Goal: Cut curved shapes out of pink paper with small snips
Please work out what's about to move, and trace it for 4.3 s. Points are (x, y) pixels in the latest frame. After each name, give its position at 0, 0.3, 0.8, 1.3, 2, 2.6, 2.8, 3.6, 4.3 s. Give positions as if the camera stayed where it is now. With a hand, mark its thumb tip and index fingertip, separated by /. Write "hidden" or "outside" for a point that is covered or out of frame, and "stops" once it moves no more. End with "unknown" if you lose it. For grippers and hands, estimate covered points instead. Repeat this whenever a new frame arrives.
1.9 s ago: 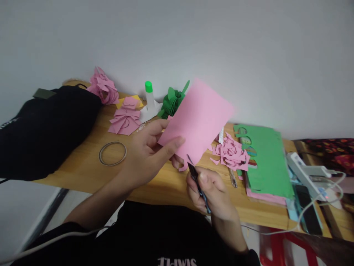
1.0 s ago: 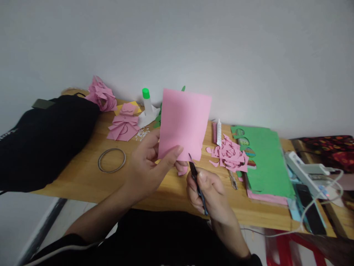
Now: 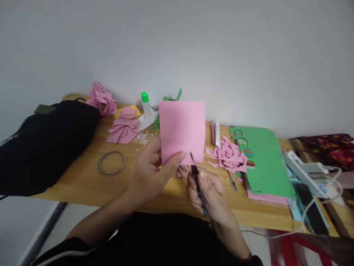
pink paper sheet: (182, 132) (182, 130) (187, 135) (188, 134) (190, 139) (189, 140) (190, 141) (192, 144) (193, 145)
small black snips: (197, 182) (198, 181) (199, 182) (198, 182) (201, 181) (200, 181) (200, 182) (201, 182) (217, 191)
left hand: (186, 154)/(181, 150) (186, 152)/(181, 147) (192, 157)/(185, 154) (189, 156)/(184, 150) (186, 153)/(185, 164) (188, 155)/(187, 165) (187, 154)/(187, 166) (192, 156)/(190, 164) (182, 150)/(182, 154)
right hand: (200, 170)/(192, 189) (200, 170)/(192, 189) (201, 170)/(193, 189) (200, 169)/(192, 189) (202, 171)/(194, 189) (202, 171)/(194, 188) (203, 171)/(191, 187) (204, 169)/(192, 187) (223, 183)/(208, 201)

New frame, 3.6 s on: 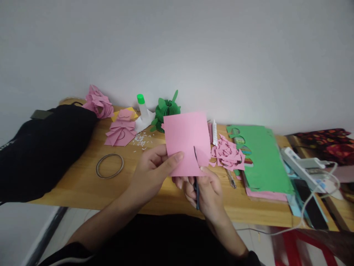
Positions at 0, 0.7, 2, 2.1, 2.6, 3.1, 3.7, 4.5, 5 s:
pink paper sheet: (186, 143) (188, 145) (192, 154) (192, 153) (196, 157) (195, 161) (192, 171) (173, 152) (153, 155)
small black snips: (197, 180) (213, 189) (208, 187) (208, 187) (210, 192) (211, 195) (214, 203) (196, 179) (190, 178)
left hand: (187, 155)/(185, 163) (177, 150)/(178, 154) (192, 165)/(189, 148) (195, 171)/(188, 147) (195, 175)/(193, 148) (193, 178)/(193, 158) (190, 188)/(193, 172) (177, 167)/(171, 158) (160, 160)/(158, 164)
right hand: (199, 168)/(188, 186) (218, 181)/(205, 199) (210, 176)/(202, 197) (209, 176)/(203, 199) (210, 182)/(208, 204) (212, 183)/(212, 207) (214, 190)/(217, 217) (180, 180)/(186, 181) (180, 180)/(189, 188)

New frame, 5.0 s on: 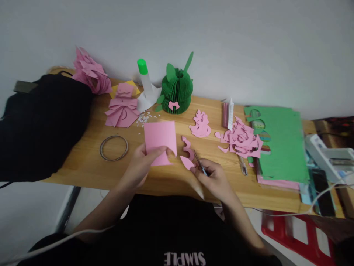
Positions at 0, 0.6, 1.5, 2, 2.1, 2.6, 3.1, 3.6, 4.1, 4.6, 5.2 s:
pink paper sheet: (160, 141) (151, 145) (151, 145) (151, 145) (151, 145) (151, 145) (151, 145) (151, 145) (158, 177) (188, 158) (178, 109)
small black snips: (201, 166) (197, 143) (191, 121) (207, 133) (207, 136) (200, 135) (199, 132) (216, 147) (174, 169) (244, 159) (223, 198)
small pink paper petal: (187, 163) (189, 149) (186, 131) (186, 131) (186, 131) (186, 131) (187, 131) (197, 144) stops
left hand: (168, 146)/(166, 149) (190, 150)/(188, 158) (178, 147)/(183, 144) (178, 148)/(183, 144) (177, 148)/(183, 144) (176, 146)/(184, 144) (172, 142)/(181, 142) (143, 190)/(147, 172) (139, 194)/(150, 193) (181, 187)/(171, 198) (196, 153)/(195, 147)
right hand: (191, 167)/(200, 176) (193, 150)/(200, 153) (188, 126)/(196, 128) (199, 132)/(196, 141) (199, 137)/(194, 144) (191, 135)/(193, 143) (189, 135)/(191, 141) (206, 148)/(208, 155) (161, 172)/(176, 180) (222, 165)/(218, 164) (231, 190)/(208, 197)

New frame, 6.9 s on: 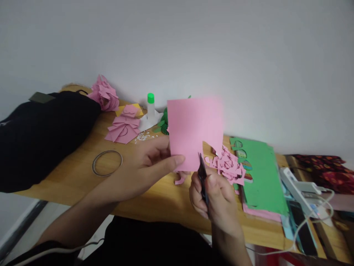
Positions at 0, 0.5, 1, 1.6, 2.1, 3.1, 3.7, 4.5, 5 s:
pink paper sheet: (194, 132) (202, 140) (209, 144) (216, 145) (201, 148) (212, 137) (225, 156) (227, 160) (223, 162)
small black snips: (204, 181) (205, 182) (208, 184) (204, 186) (249, 197) (206, 187) (214, 183) (213, 182) (212, 186)
left hand: (189, 158)/(189, 169) (191, 162)/(195, 173) (192, 168)/(192, 180) (190, 155)/(190, 166) (181, 143)/(184, 145) (190, 146)/(191, 146) (196, 159)/(194, 164) (197, 160)/(190, 169) (196, 156)/(188, 166)
right hand: (208, 173)/(198, 193) (210, 173)/(198, 192) (211, 175)/(201, 197) (208, 180)/(199, 200) (248, 198)/(228, 195) (209, 178)/(190, 192) (221, 170)/(201, 189) (219, 169)/(203, 192) (217, 176)/(204, 197)

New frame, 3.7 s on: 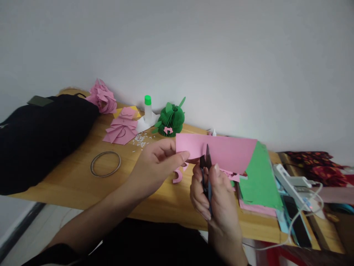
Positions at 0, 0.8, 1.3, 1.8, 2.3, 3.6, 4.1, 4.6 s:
pink paper sheet: (218, 151) (218, 154) (214, 157) (207, 155) (203, 153) (204, 153) (202, 156) (202, 155)
left hand: (190, 153)/(189, 159) (191, 154)/(185, 163) (190, 150)/(183, 159) (192, 148)/(183, 155) (191, 146)/(186, 152) (190, 155)/(192, 166) (192, 159)/(193, 170) (192, 158)/(193, 170)
right hand: (212, 162)/(196, 181) (211, 161)/(198, 184) (209, 167)/(198, 188) (208, 170)/(198, 191) (209, 173)/(200, 196) stops

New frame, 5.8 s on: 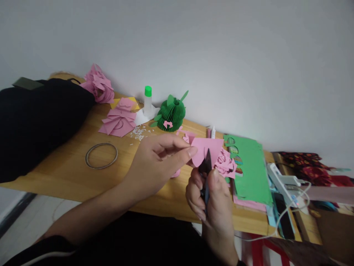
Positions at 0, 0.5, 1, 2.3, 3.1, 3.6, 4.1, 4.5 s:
pink paper sheet: (206, 151) (208, 150) (208, 150) (212, 155) (217, 158) (199, 146) hidden hidden
small black snips: (206, 174) (208, 172) (208, 172) (208, 175) (211, 176) (212, 176) stops
left hand: (197, 151)/(195, 160) (199, 152)/(196, 162) (199, 153)/(196, 161) (200, 155)/(197, 166) (201, 158)/(200, 169) (199, 155)/(200, 163) (200, 156)/(199, 166) (203, 156)/(202, 164)
right hand: (212, 169)/(196, 189) (214, 166)/(199, 187) (212, 166)/(199, 187) (214, 169)/(200, 191) (215, 169)/(201, 189) (219, 170)/(203, 190) (220, 174)/(204, 192) (219, 174)/(205, 193)

